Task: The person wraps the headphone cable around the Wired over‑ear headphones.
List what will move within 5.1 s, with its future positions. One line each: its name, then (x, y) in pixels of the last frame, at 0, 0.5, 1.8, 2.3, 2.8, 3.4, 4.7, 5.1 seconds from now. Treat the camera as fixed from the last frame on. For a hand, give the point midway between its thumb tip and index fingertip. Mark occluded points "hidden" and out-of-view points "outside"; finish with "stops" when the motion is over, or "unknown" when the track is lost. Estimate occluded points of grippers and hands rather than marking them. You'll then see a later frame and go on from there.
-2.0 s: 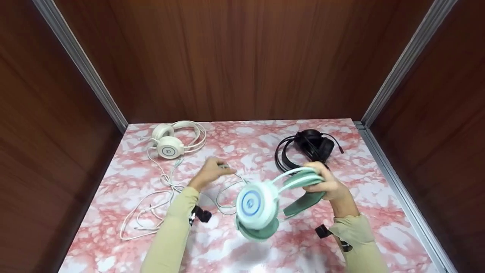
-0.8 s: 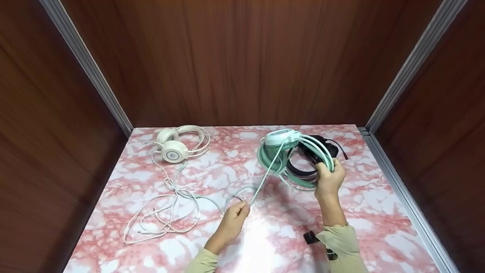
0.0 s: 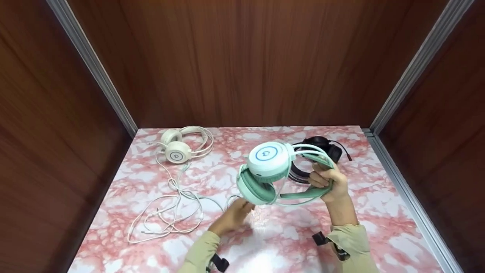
mint green headphones: (282, 173) (301, 195) (295, 146) (302, 141) (318, 136) (294, 216) (297, 149) (303, 146)
left hand: (258, 204) (244, 185) (244, 201) (238, 208) (226, 204) (211, 172) (237, 202) (246, 212)
right hand: (327, 171) (344, 177) (333, 155) (342, 156) (359, 154) (324, 179) (330, 154) (337, 156)

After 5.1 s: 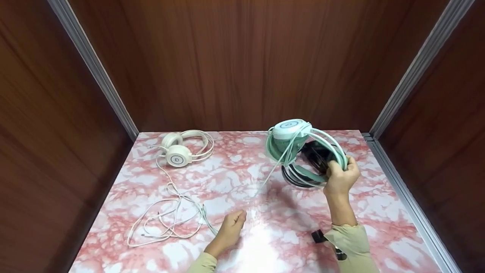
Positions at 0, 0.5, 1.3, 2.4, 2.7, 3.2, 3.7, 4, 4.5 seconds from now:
mint green headphones: (303, 149) (311, 151) (310, 220) (269, 181) (269, 187) (265, 189) (259, 200) (258, 199) (258, 181)
left hand: (246, 216) (242, 226) (235, 193) (259, 194) (255, 199) (251, 193) (243, 191) (241, 189) (241, 173)
right hand: (337, 160) (347, 167) (345, 189) (301, 190) (300, 198) (293, 212) (279, 233) (276, 230) (269, 209)

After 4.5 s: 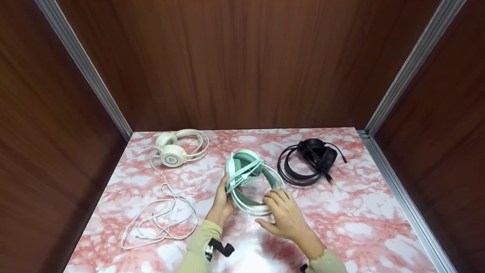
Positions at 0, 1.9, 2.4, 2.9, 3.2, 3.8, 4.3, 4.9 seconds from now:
mint green headphones: (252, 180) (244, 160) stops
white headphones: (180, 148) (180, 148) (180, 148) (180, 148) (180, 148) (180, 148) (182, 161) (199, 192)
right hand: (263, 209) (274, 232) (274, 239) (267, 237) (251, 222) (225, 197) (226, 202) (240, 200)

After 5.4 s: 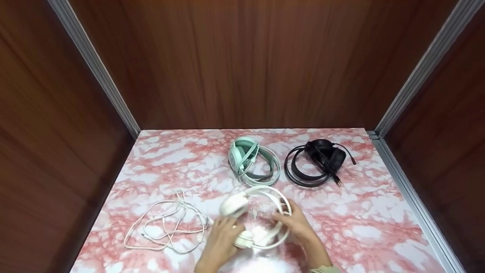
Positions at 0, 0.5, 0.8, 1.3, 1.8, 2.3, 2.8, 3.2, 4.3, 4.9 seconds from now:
white headphones: (255, 218) (267, 220) (274, 218) (278, 212) (268, 195) (286, 180) (322, 167) (314, 175) (286, 179) (337, 147)
left hand: (246, 233) (258, 233) (247, 227) (230, 195) (264, 203) (262, 218) (238, 222) (221, 200) (244, 193) (225, 214)
right hand: (279, 204) (295, 210) (304, 209) (315, 209) (305, 203) (318, 193) (348, 177) (342, 172) (334, 173) (373, 160)

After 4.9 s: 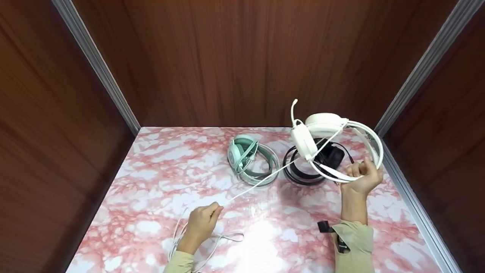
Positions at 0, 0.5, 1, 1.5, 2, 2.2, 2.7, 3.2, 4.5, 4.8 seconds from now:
white headphones: (335, 146) (317, 152) (289, 192) (303, 160) (343, 146) (339, 147) (340, 144) (325, 150) (328, 148) (337, 143)
left hand: (223, 210) (215, 189) (236, 141) (230, 168) (215, 200) (213, 201) (214, 195) (220, 170) (203, 182) (197, 184)
right hand: (370, 159) (339, 145) (310, 167) (346, 166) (373, 164) (372, 164) (369, 157) (352, 149) (357, 162) (364, 157)

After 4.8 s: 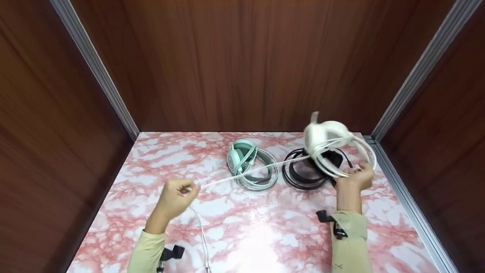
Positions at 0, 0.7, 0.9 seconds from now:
white headphones: (336, 148) (299, 177) (294, 198)
left hand: (199, 189) (217, 141) (222, 132)
right hand: (361, 162) (321, 160) (315, 170)

